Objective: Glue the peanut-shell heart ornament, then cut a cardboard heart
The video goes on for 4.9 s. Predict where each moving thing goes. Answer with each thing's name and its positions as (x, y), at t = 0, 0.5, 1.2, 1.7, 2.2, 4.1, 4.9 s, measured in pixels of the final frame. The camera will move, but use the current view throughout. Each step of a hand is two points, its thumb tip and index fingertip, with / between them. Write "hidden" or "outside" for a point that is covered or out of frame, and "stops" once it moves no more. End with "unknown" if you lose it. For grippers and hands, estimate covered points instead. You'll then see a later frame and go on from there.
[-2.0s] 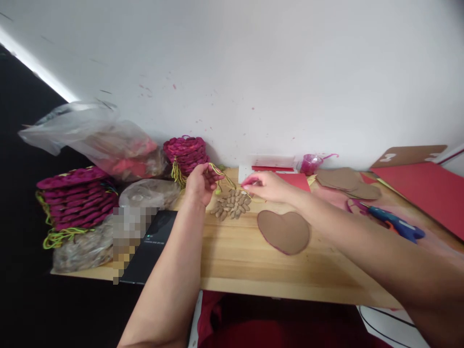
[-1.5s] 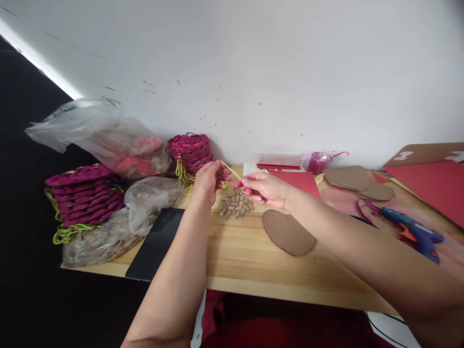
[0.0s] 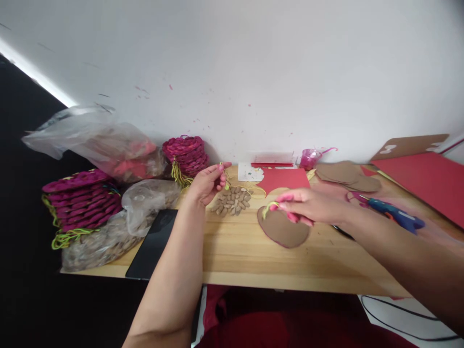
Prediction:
short yellow-and-black cord bundle: (270, 208) (295, 225) stops
long yellow-and-black cord: (225, 178) (225, 177) (219, 167) (223, 145) (223, 141) (207, 149) (206, 120)
thin pale yellow strand: hidden hidden hidden hidden hidden (266, 165) (232, 160)
left hand: (229, 165)/(231, 165) (222, 162)/(224, 166) (204, 152)/(206, 156) (189, 123)/(196, 122) (193, 122)/(199, 121) (179, 110)/(185, 109) (183, 84)/(187, 88)
right hand: (276, 207)/(273, 212) (254, 195)/(253, 198) (226, 174)/(226, 181) (245, 166)/(246, 171) (253, 158)/(252, 159) (313, 163)/(308, 162) (215, 135)/(216, 146)

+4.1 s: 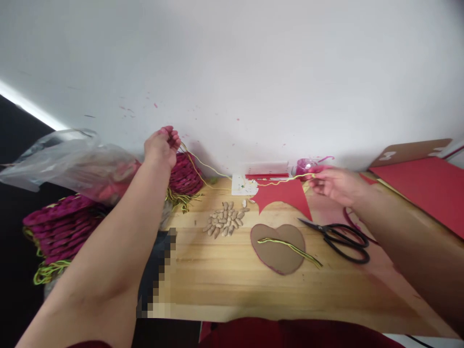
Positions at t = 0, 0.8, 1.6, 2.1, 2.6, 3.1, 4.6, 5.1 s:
long yellow-and-black cord: (197, 166) (190, 139) (132, 143) (113, 142) (158, 162) (212, 193) (201, 180) (198, 169)
thin pale yellow strand: (257, 182) (222, 177) hidden hidden (225, 172) (225, 172) (244, 164) (243, 163)
left hand: (165, 129)/(170, 128) (163, 107)/(167, 111) unknown
right hand: (307, 178)/(301, 177) (203, 152)/(205, 164) (222, 167)/(223, 175) (222, 175)/(223, 172) (227, 166)/(225, 172) (228, 174)/(231, 179) (288, 171)/(288, 169) (288, 170)/(289, 167)

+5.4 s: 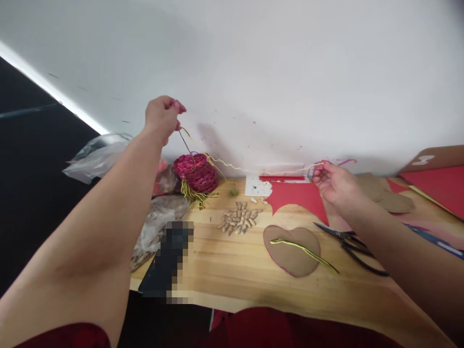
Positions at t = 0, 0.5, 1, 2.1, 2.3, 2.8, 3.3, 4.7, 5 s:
long yellow-and-black cord: (188, 148) (232, 146) (213, 153) (213, 193) (214, 193) stops
thin pale yellow strand: (257, 170) (264, 179) (242, 183) (248, 179) (250, 180) (266, 175) (269, 175) (264, 167) (270, 166)
left hand: (176, 104)/(183, 110) (235, 120)/(236, 124) (177, 145)/(180, 151) (210, 187)/(212, 186) (248, 185)/(253, 166) (261, 180)/(258, 184) (251, 175)/(249, 178) (229, 146)/(230, 147) (231, 141)/(232, 142)
right hand: (321, 164)/(323, 162) (265, 151)/(263, 144) (246, 159)/(249, 166) (252, 168)/(255, 170) (253, 176)/(253, 173) (271, 172)/(275, 171) (284, 174)/(285, 171) (297, 194)/(298, 198) (310, 196)/(311, 201)

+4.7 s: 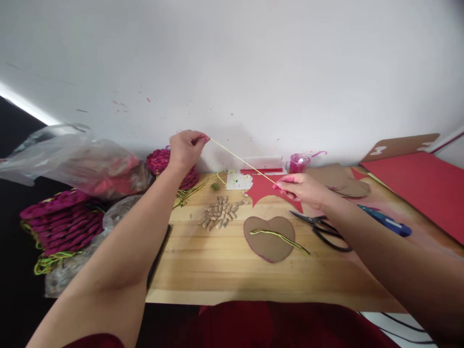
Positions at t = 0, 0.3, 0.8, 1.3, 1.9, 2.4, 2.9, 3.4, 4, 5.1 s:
thin pale yellow strand: (243, 160) (249, 159) (266, 195) (270, 200) (254, 195) (246, 196) (244, 196) (247, 194) (246, 189) (239, 190)
left hand: (207, 139)/(207, 140) (208, 134)/(209, 134) (264, 183)/(270, 173) (264, 201)/(261, 205) (250, 192)/(247, 193) (243, 188)/(244, 191) (239, 184)/(240, 189) (245, 191)/(243, 182) (251, 198)/(245, 181) (241, 190)/(236, 175)
right hand: (274, 185)/(275, 189) (286, 187)/(287, 191) (278, 192)/(279, 199) (276, 200)/(282, 206) (259, 197)/(261, 201) (249, 198)/(252, 199) (248, 205)/(251, 208) (250, 203)/(251, 206) (250, 202)/(249, 203) unknown

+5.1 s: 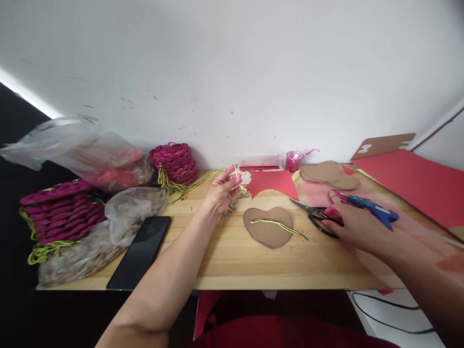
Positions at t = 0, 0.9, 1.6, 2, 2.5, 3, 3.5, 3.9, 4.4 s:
black scissors: hidden (275, 203) (269, 201) (266, 200) (266, 198) (288, 201) (319, 217) (334, 215) (334, 215)
thin pale yellow strand: (239, 180) (243, 183) (243, 183) (244, 182) (242, 180) (226, 172) (246, 176) (223, 167) (218, 164)
left hand: (241, 179)/(235, 166) (243, 185)/(242, 171) (245, 187)/(244, 174) (246, 188)/(245, 175) (245, 186)/(243, 174) (232, 173)/(226, 163) (249, 184)/(245, 169) (228, 170)/(221, 160) (222, 167)/(214, 157)

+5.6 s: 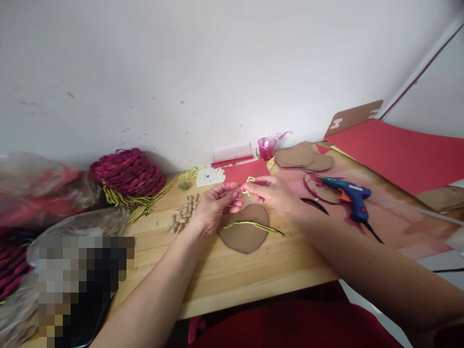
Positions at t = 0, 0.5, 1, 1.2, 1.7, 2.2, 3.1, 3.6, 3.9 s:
thin pale yellow strand: (246, 186) (247, 186) (246, 187) (246, 188) (247, 185) (247, 181) (235, 190) (246, 191) (247, 189)
left hand: (242, 195)/(239, 186) (247, 197)/(244, 198) (243, 193)/(239, 187) (245, 195)/(240, 188) (247, 197)/(244, 196) (249, 197)/(246, 195) (244, 195)/(239, 201) (245, 202)/(242, 207) (246, 201)/(242, 206)
right hand: (242, 185)/(246, 193) (240, 184)/(244, 192) (239, 185)/(245, 192) (238, 187)/(243, 193) (239, 185)/(242, 191) (243, 181)/(239, 186) (237, 195)/(235, 193) (245, 183)/(248, 186) (253, 171)/(255, 177)

